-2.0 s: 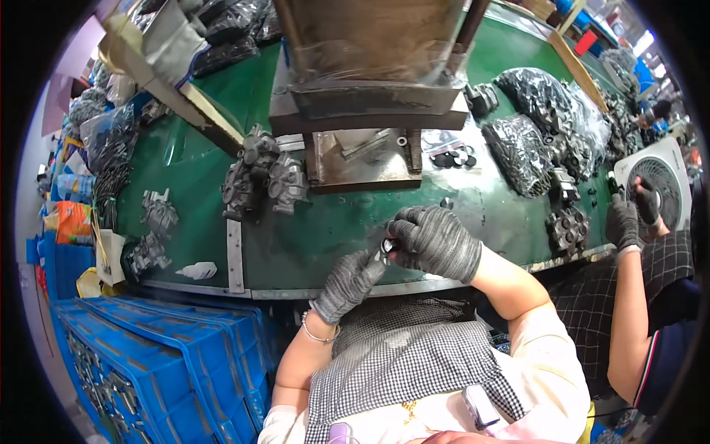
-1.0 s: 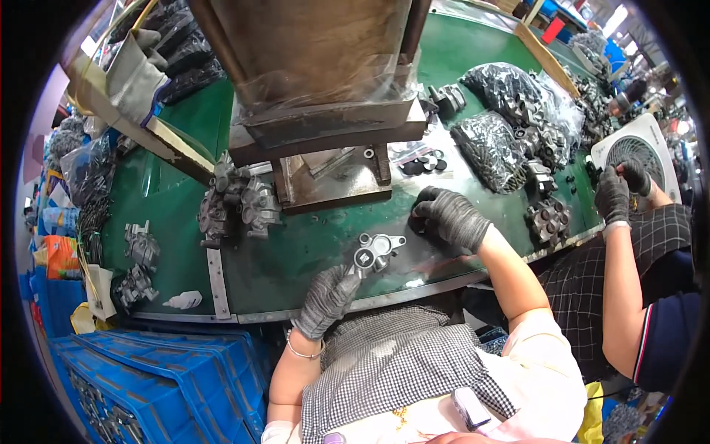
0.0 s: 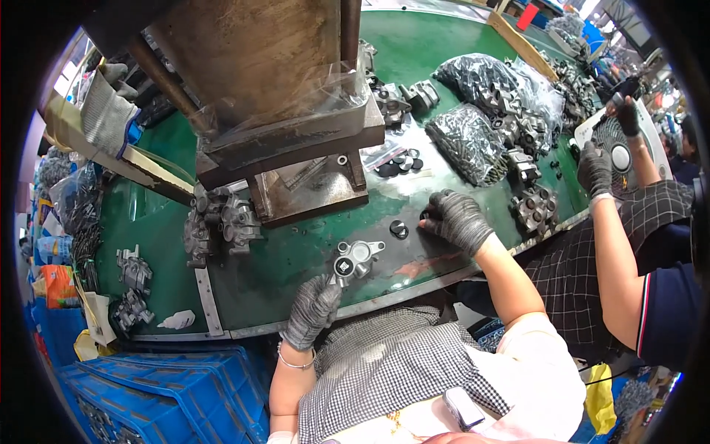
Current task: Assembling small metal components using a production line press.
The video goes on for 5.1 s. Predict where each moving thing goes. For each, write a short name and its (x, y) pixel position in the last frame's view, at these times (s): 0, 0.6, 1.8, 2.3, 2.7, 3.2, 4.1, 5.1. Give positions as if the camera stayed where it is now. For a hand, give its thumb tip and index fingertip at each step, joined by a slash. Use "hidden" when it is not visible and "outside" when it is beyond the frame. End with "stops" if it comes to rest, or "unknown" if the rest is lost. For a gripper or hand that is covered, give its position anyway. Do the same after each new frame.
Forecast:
grey cast metal housing: hidden (354, 260) (350, 260) (350, 260) (350, 261) (350, 260) (349, 260) (294, 185)
small black round cap: hidden (344, 266) (348, 265) (348, 265) (349, 266) (349, 266) (347, 265) (285, 181)
small black round cap: (425, 216) (428, 219) hidden (362, 250) (364, 251) (363, 250) (363, 250) hidden

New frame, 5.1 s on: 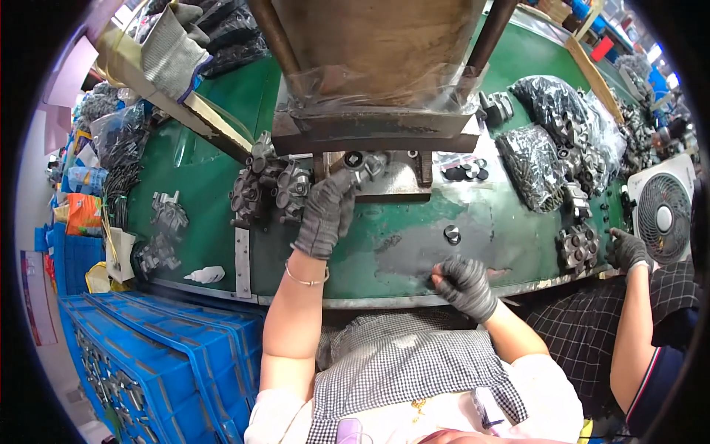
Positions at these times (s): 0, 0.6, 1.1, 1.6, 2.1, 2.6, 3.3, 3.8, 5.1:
grey cast metal housing: (364, 166) (370, 163) (381, 162) (381, 163) (441, 201) (511, 108) stops
grey cast metal housing: (292, 191) (292, 191) (292, 191) (292, 191) (292, 191) (300, 193) (383, 250) (407, 251) (403, 250)
small black round cap: (354, 160) hidden hidden hidden (432, 201) hidden hidden hidden hidden
small black round cap: hidden hidden hidden hidden hidden hidden hidden (457, 221) (396, 254)
left hand: (342, 169)/(348, 193) (348, 155)/(354, 180) (370, 145)/(374, 167) (368, 149)/(372, 168) (426, 226)/(433, 233) (284, 204)/(307, 217) (370, 265)/(368, 284) (390, 269)/(387, 285) (392, 272)/(391, 286)
right hand: (435, 281)/(437, 274) (434, 281)/(435, 273) (433, 282)/(434, 274) (432, 279)/(431, 265) (425, 223)/(452, 175) (508, 109)/(520, 94) (462, 219)/(461, 212) (462, 228)/(463, 212) (453, 225)/(450, 204)

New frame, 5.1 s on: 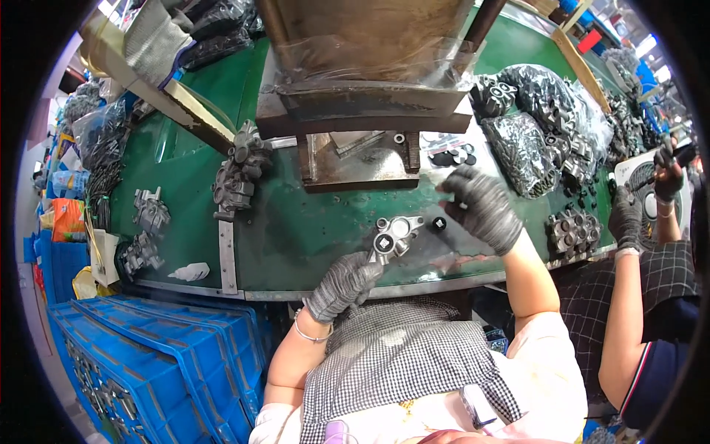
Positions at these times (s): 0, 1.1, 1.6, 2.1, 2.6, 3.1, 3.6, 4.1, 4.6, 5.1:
grey cast metal housing: (392, 238) (394, 241) (395, 244) (393, 245) (393, 244) (352, 154) (349, 152) (360, 149) (369, 148) (370, 148)
small black round cap: (384, 243) (383, 246) (385, 248) (386, 248) (387, 246) (341, 144) hidden hidden hidden hidden
small black round cap: (439, 223) (438, 224) (421, 235) (406, 237) (407, 236) hidden hidden hidden hidden hidden
left hand: (380, 261)/(379, 276) (376, 262)/(373, 278) (376, 263)/(373, 277) (377, 264)/(373, 278) (378, 261)/(376, 278) (327, 154)/(335, 179) (326, 144)/(334, 169) (334, 140)/(343, 164) (363, 131)/(366, 145) (366, 126)/(375, 137)
right hand: (440, 211)/(437, 189) (447, 233)/(443, 218) (426, 240)/(425, 218) (416, 244)/(410, 226) (419, 240)/(413, 220) (431, 264)/(435, 256) (430, 267)/(431, 257) (430, 264)/(432, 257) (431, 264)/(433, 257) (422, 227)/(429, 189)

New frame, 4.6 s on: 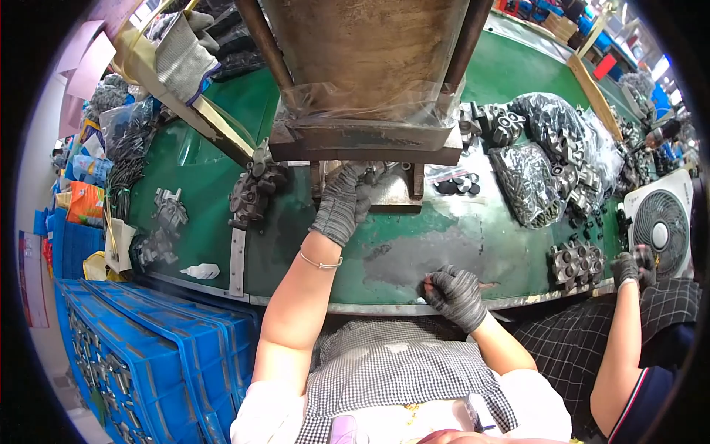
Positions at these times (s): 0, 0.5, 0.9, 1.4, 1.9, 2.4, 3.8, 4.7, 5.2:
grey cast metal housing: (375, 173) (376, 173) (435, 204) (469, 93) (464, 92) hidden hidden hidden hidden
grey cast metal housing: (248, 200) (248, 200) (248, 200) (250, 198) (246, 199) (252, 202) (385, 262) stops
bunch of small black round caps: (458, 185) (458, 185) (458, 185) (458, 185) (453, 184) (447, 187) (444, 230) stops
left hand: (372, 157)/(374, 170) (374, 152)/(382, 163) (410, 250)/(411, 261) (234, 218)/(255, 220) (216, 210)/(242, 214) (229, 211)/(248, 220) (366, 280)/(360, 296) stops
right hand: (429, 287)/(431, 280) (422, 251)/(430, 216) (424, 232)/(456, 177) (467, 96)/(482, 80) (454, 201)/(450, 188) (440, 174)/(444, 166) (472, 258)/(476, 238) (467, 260)/(472, 245) (467, 261)/(472, 245)

